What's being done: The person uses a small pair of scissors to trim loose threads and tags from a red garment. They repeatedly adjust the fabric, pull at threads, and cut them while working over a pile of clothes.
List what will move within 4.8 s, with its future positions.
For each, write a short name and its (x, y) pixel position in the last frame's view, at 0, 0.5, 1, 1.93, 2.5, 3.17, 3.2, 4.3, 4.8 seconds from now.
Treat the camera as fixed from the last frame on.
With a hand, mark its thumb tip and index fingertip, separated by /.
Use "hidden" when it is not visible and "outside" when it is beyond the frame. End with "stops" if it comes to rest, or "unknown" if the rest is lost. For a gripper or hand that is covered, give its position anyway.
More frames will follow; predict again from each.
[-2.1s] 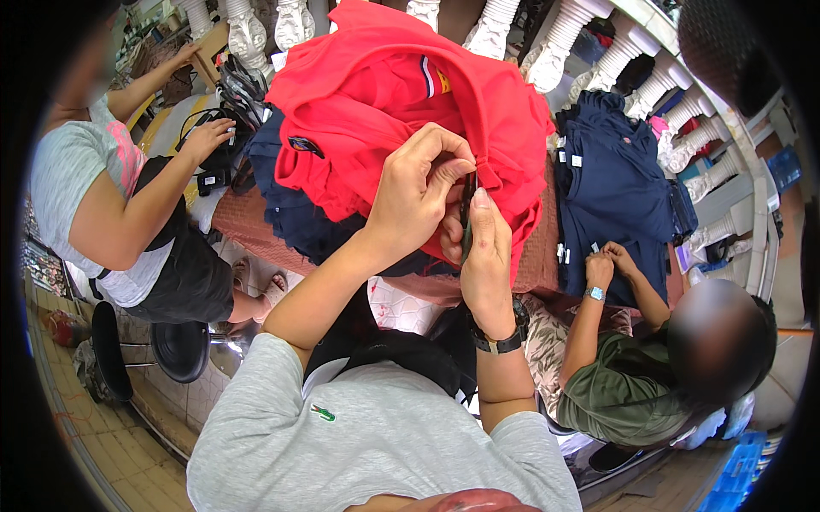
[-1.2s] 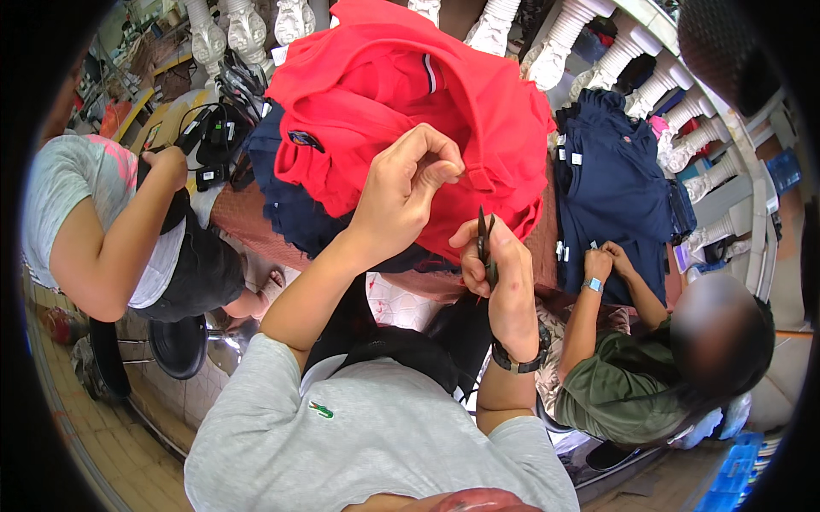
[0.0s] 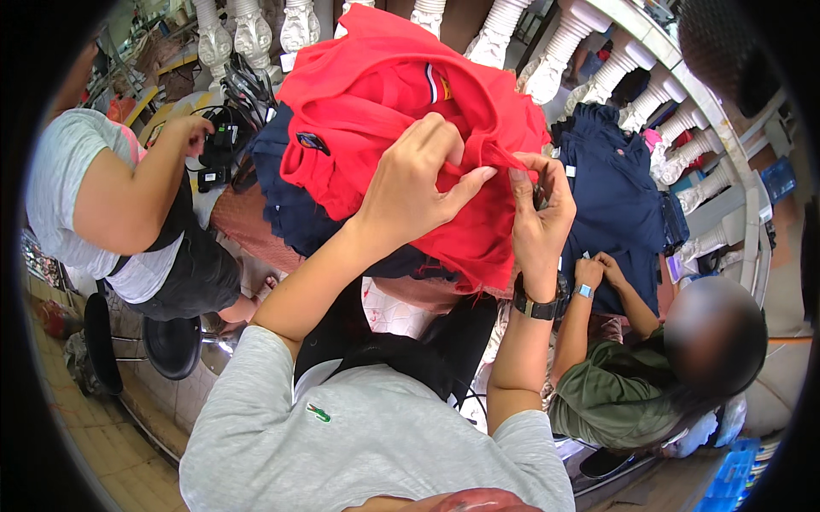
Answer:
small black thread scissors: (539, 192) (551, 149) (551, 162) (549, 169) (547, 173) (551, 180) (551, 181) (486, 213) (503, 195)
left hand: (477, 172)/(458, 152) (471, 120)/(476, 90) (490, 143)/(487, 142) (485, 145)/(481, 130) (493, 152)/(495, 131) (476, 146)/(467, 146) (473, 144)/(465, 145) (442, 174)/(432, 162) (440, 165)/(434, 161)
right hand: (514, 166)/(515, 161) (521, 133)/(516, 131) (521, 149)/(513, 145) (523, 149)/(508, 154) (524, 154)/(509, 159) (527, 158)/(513, 165) (527, 160)/(513, 166) (498, 183)/(475, 222) (473, 168)/(486, 143)

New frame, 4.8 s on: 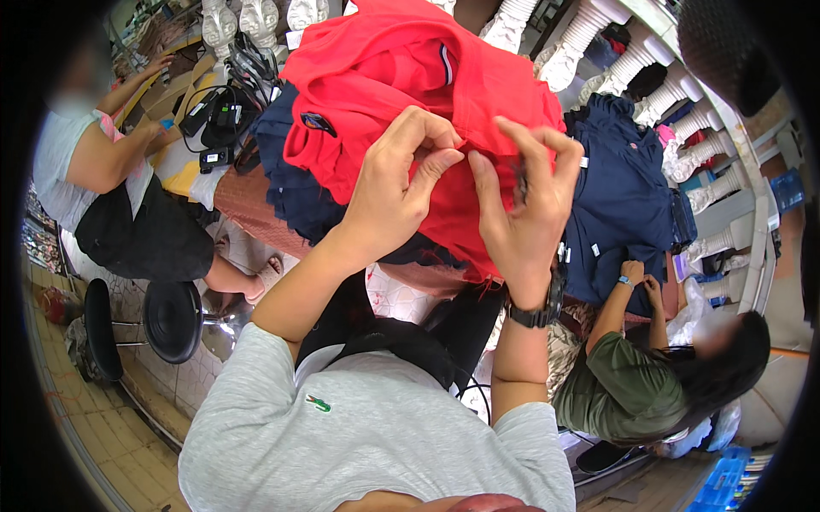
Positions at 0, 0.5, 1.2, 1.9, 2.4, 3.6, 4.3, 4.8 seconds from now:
small black thread scissors: (521, 187) (519, 174) (455, 202) (458, 206) (526, 235) (548, 164) (628, 65) (604, 61)
left hand: (455, 152)/(449, 148) (476, 151)/(466, 133) (432, 149)/(434, 156) (445, 181)/(438, 175) (407, 234)/(401, 198) (395, 53)/outside (315, 120)/(294, 104) (351, 51)/(310, 24)
right hand: (490, 156)/(506, 131) (484, 142)/(490, 149) (470, 184)/(437, 218) (460, 163)/(440, 209) (544, 209)/(514, 211) (526, 145)/(518, 142) (587, 32)/(596, 30) (552, 49)/(546, 48)

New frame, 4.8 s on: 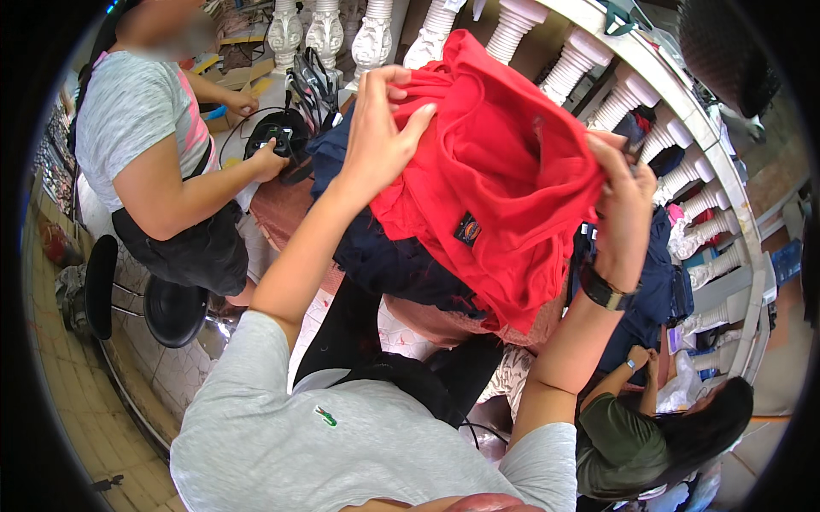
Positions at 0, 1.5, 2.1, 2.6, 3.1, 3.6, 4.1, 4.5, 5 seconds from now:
red T-shirt: (484, 173) (470, 171) (515, 176) (468, 159) (470, 165) (463, 189) (464, 194) (492, 190) (469, 185)
small black thread scissors: (632, 156) (641, 179) hidden hidden hidden (579, 269) (584, 236) (636, 269) (575, 197)
left hand: (433, 106)/(404, 71) (394, 19)/(389, 4) (501, 156)/(480, 111) outside (595, 1)/outside (469, 281)/(469, 272) (506, 257)/(504, 242) (507, 265)/(500, 247) (496, 214)/(507, 206)
right hand: (595, 142)/(589, 139) (609, 158)/(605, 156) (553, 16)/(564, 19) (756, 79)/(753, 84) (644, 90)/(646, 101) (558, 257)/(557, 266) (547, 229)/(553, 228) (624, 228)/(623, 238) (553, 177)/(556, 187)

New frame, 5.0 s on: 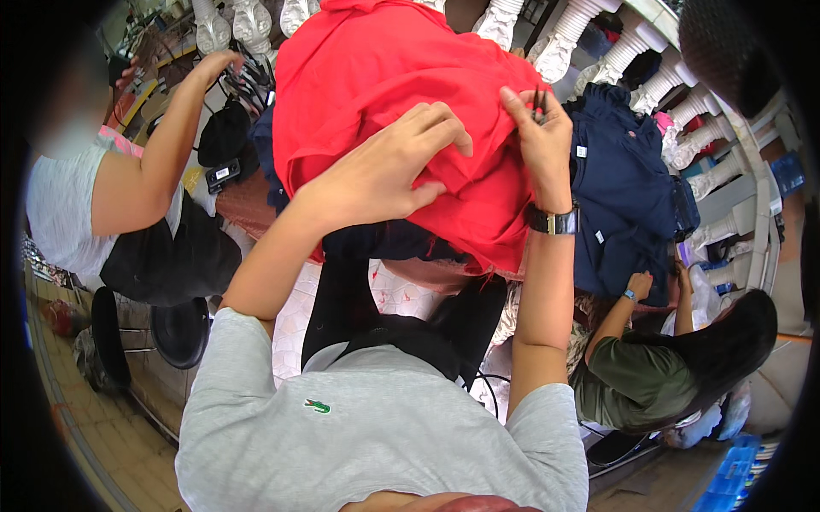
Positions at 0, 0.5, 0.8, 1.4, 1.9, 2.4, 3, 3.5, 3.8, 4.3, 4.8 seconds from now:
small black thread scissors: (539, 109) (493, 152) (493, 145) (504, 148) (505, 152) (458, 193) (472, 197) (515, 186) (520, 191) (504, 181) (466, 184)
left hand: (442, 144)/(452, 132) (417, 117)/(427, 99) (438, 135)/(441, 116) (459, 160)/(452, 150) (453, 147)/(449, 151) (448, 150)/(447, 155) (455, 163)/(447, 165) (462, 157)/(460, 147) (459, 151)/(469, 137) (467, 163)/(465, 153) (457, 144)/(456, 152)
right hand: (507, 91)/(516, 102) (462, 129)/(460, 127) (465, 124)/(466, 137) (477, 130)/(485, 159) (483, 133)/(481, 150) (472, 169)/(441, 198) (471, 164)/(459, 199) (483, 163)/(491, 158) (479, 161)/(490, 156) (469, 164)/(479, 161) (484, 155)/(450, 189)

